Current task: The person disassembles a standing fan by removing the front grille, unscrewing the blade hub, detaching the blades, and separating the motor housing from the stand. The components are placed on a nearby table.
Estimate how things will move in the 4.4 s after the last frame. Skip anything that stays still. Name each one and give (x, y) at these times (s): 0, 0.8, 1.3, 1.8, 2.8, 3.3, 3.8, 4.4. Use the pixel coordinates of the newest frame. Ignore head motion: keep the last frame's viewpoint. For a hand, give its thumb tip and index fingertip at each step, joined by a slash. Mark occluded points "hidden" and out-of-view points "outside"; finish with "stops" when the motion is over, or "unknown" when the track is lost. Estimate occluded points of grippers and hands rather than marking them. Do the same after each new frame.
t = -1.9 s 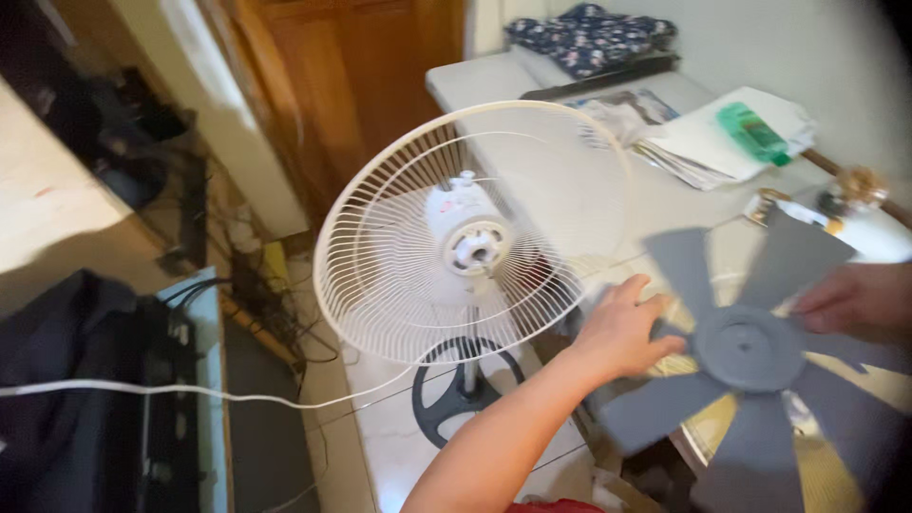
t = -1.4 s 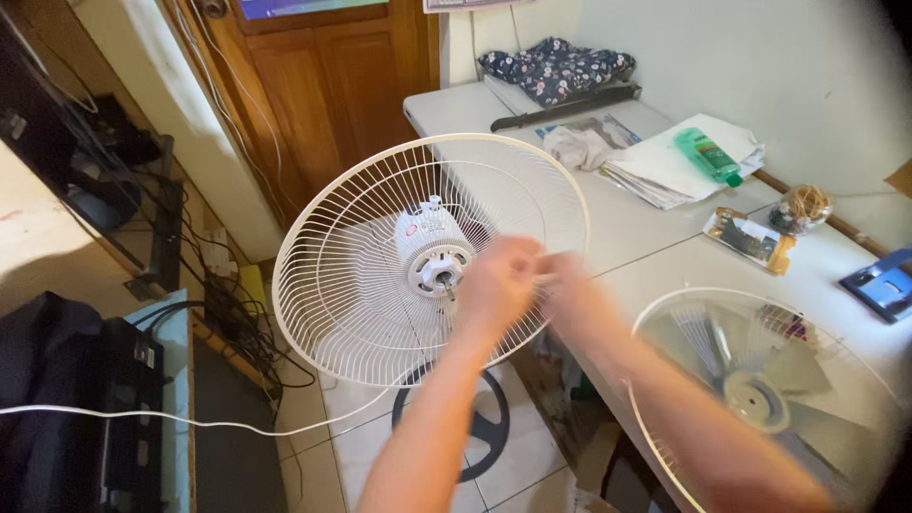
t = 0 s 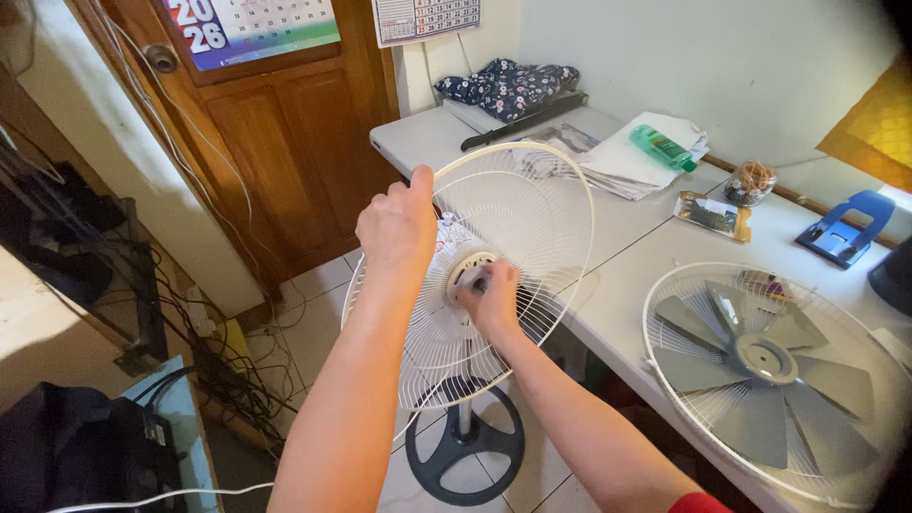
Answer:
white rear fan grille: (470, 275) (478, 268) (479, 275) (476, 285) (490, 293) (514, 302) (531, 294) (540, 297)
white grille lock nut: (476, 281) (476, 280) (480, 283) (478, 288) (481, 285) (487, 293) (477, 289) (489, 294)
left hand: (415, 205)/(415, 189) (405, 189)/(403, 187) (409, 201)/(412, 186) (406, 196)/(408, 189) (407, 197)/(406, 193) (405, 204)/(406, 200) (403, 211)/(402, 205) (399, 213)/(400, 204)
right hand: (461, 293)/(482, 267) (479, 274)/(500, 273) (486, 279)/(501, 274) (478, 277)/(488, 279) (479, 275)/(479, 286) (470, 297)/(502, 276) (458, 297)/(476, 273) (478, 304)/(485, 285)

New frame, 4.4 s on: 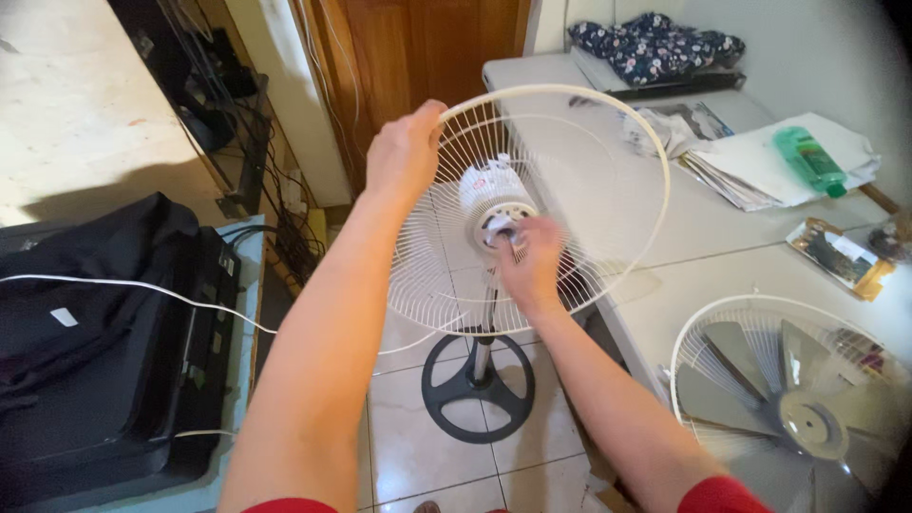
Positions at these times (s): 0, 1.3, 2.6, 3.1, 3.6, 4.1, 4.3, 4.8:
white rear fan grille: (516, 217) (497, 226) (758, 348) (793, 406) (791, 396) (791, 396) (791, 396) hidden
white grille lock nut: (504, 231) (487, 239) (756, 302) (788, 394) hidden hidden hidden hidden
white fan motor head: (496, 202) (496, 202) (496, 202) (496, 202) (487, 200) (470, 172) (455, 155) (452, 141)
fan stand with round base: (479, 382) (479, 382) (479, 382) (479, 382) (474, 372) (457, 350) (456, 342) (460, 333)
left hand: (437, 123)/(442, 115) (433, 128)/(442, 119) (643, 229)/(632, 231) (698, 339)/(671, 337) (494, 294)/(463, 283) (495, 250)/(482, 244) (479, 235)/(468, 233) (468, 223)/(456, 217)
right hand: (495, 241)/(507, 225) (486, 264)/(472, 243) (745, 324)/(748, 283) (781, 413)/(769, 386) (531, 214)/(541, 158) (480, 172)/(483, 154) (472, 163)/(472, 149) (482, 233)/(483, 238)

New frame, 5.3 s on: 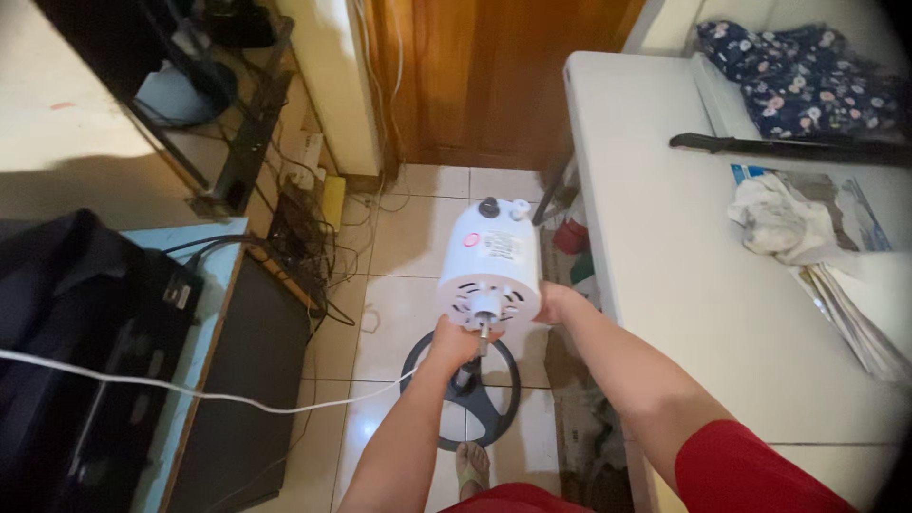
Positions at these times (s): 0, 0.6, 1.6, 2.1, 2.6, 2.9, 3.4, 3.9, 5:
white fan motor head: (490, 268) (498, 278) (498, 260) (467, 270) (476, 260) (472, 257) (485, 276) (476, 253) (463, 272)
left hand: (501, 335)/(486, 312) (504, 343)/(493, 316) (505, 333)/(492, 330) (479, 339)/(469, 317) (490, 332)/(483, 310) (488, 332)/(479, 312) (494, 348)/(487, 324) (495, 330)/(473, 307) (457, 329)/(455, 314)
right hand: (508, 289)/(498, 296) (497, 310)/(494, 314) (480, 368)/(482, 348) (484, 332)/(486, 321) (491, 288)/(482, 290) (497, 278)/(486, 279) (709, 273)/(713, 276) (512, 354)/(509, 317) (454, 326)/(462, 319)

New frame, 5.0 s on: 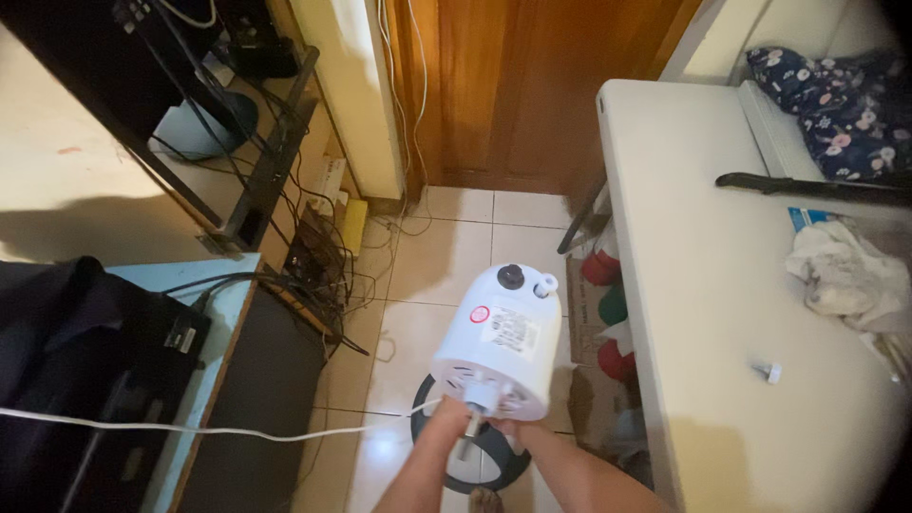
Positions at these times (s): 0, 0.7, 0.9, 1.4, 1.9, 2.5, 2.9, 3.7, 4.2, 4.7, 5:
white fan motor head: (499, 343) (527, 314) (533, 314) (523, 297) (510, 317) (536, 335) (530, 319) (516, 144) (582, 179) (554, 165) (504, 164)
fan stand with round base: (473, 435) (473, 435) (473, 435) (480, 425) (487, 431) (472, 421) (461, 434) (431, 462) (457, 438) (487, 442) (487, 442)
white power cord: (207, 430) (207, 430) (207, 430) (207, 430) (207, 430) (207, 430) (207, 430) (207, 430) (207, 430) (207, 430) (184, 440)
left hand: (485, 393)/(483, 373) (519, 377)/(515, 351) (532, 393)/(525, 359) (521, 398)/(509, 385) (503, 399)/(499, 388) (506, 415)/(483, 403) (496, 382)/(496, 364) (482, 393)/(458, 394) (483, 412)/(466, 415) (410, 475)/(404, 476) outside
right hand: (483, 388)/(491, 377) (526, 399)/(519, 380) (511, 404)/(511, 371) (500, 387)/(505, 373) (500, 393)/(505, 368) (487, 403)/(496, 383) (485, 393)/(484, 373) (440, 285)/(465, 248) (478, 334)/(494, 308) (450, 343)/(461, 318) (394, 350)/(413, 310)

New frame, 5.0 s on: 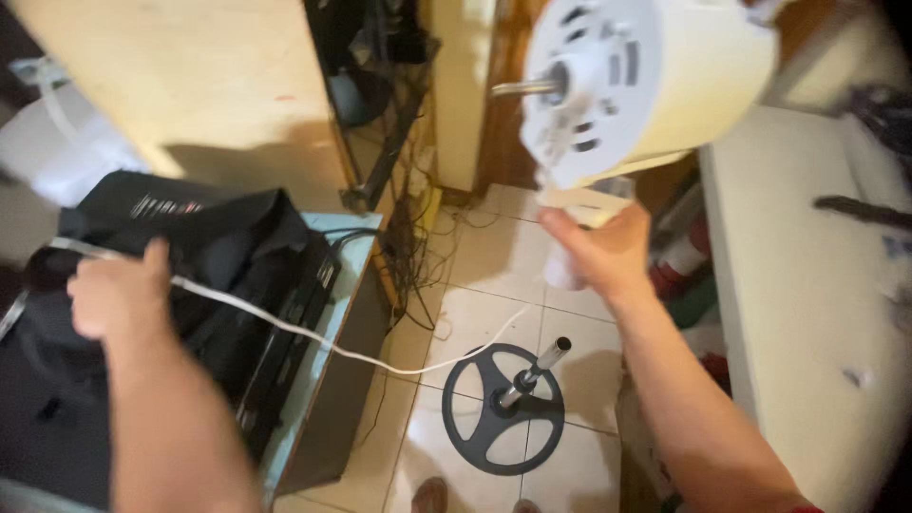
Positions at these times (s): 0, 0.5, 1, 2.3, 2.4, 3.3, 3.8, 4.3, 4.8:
white fan motor head: (641, 86) (768, 94) outside outside outside outside stops
white power cord: (278, 322) (445, 357) (743, 401) (802, 244) (802, 247) (716, 413) stops
left hand: (161, 248)/(99, 277) (259, 115)/(231, 109) outside (808, 304)/(794, 285) (818, 316)/(786, 275) outside (836, 383)/(836, 375) outside (556, 335)/(527, 320)
right hand: (547, 215)/(564, 186) (629, 219)/(652, 194) outside (880, 377)/(895, 374) (880, 380)/(909, 381) outside outside outside outside

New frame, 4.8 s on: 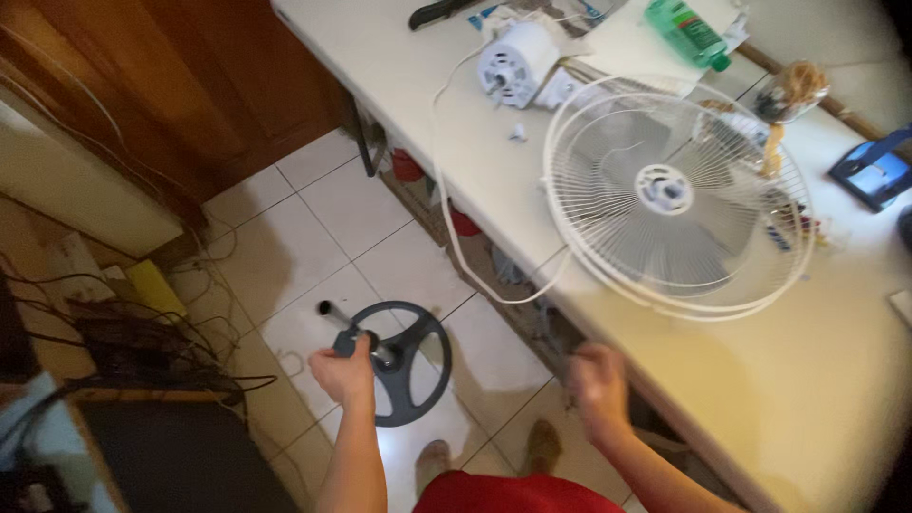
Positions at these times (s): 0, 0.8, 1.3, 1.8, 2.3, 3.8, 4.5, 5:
fan stand with round base: (388, 359) (411, 428) outside outside outside outside (815, 419) (853, 435)
dark round base collar: (388, 356) (388, 356) (388, 356) (388, 356) (388, 356) (388, 356) outside outside
left hand: (366, 338)/(336, 347) (456, 211)/(427, 227) unknown
right hand: (577, 363)/(580, 352) (417, 424)/(460, 334) outside unknown

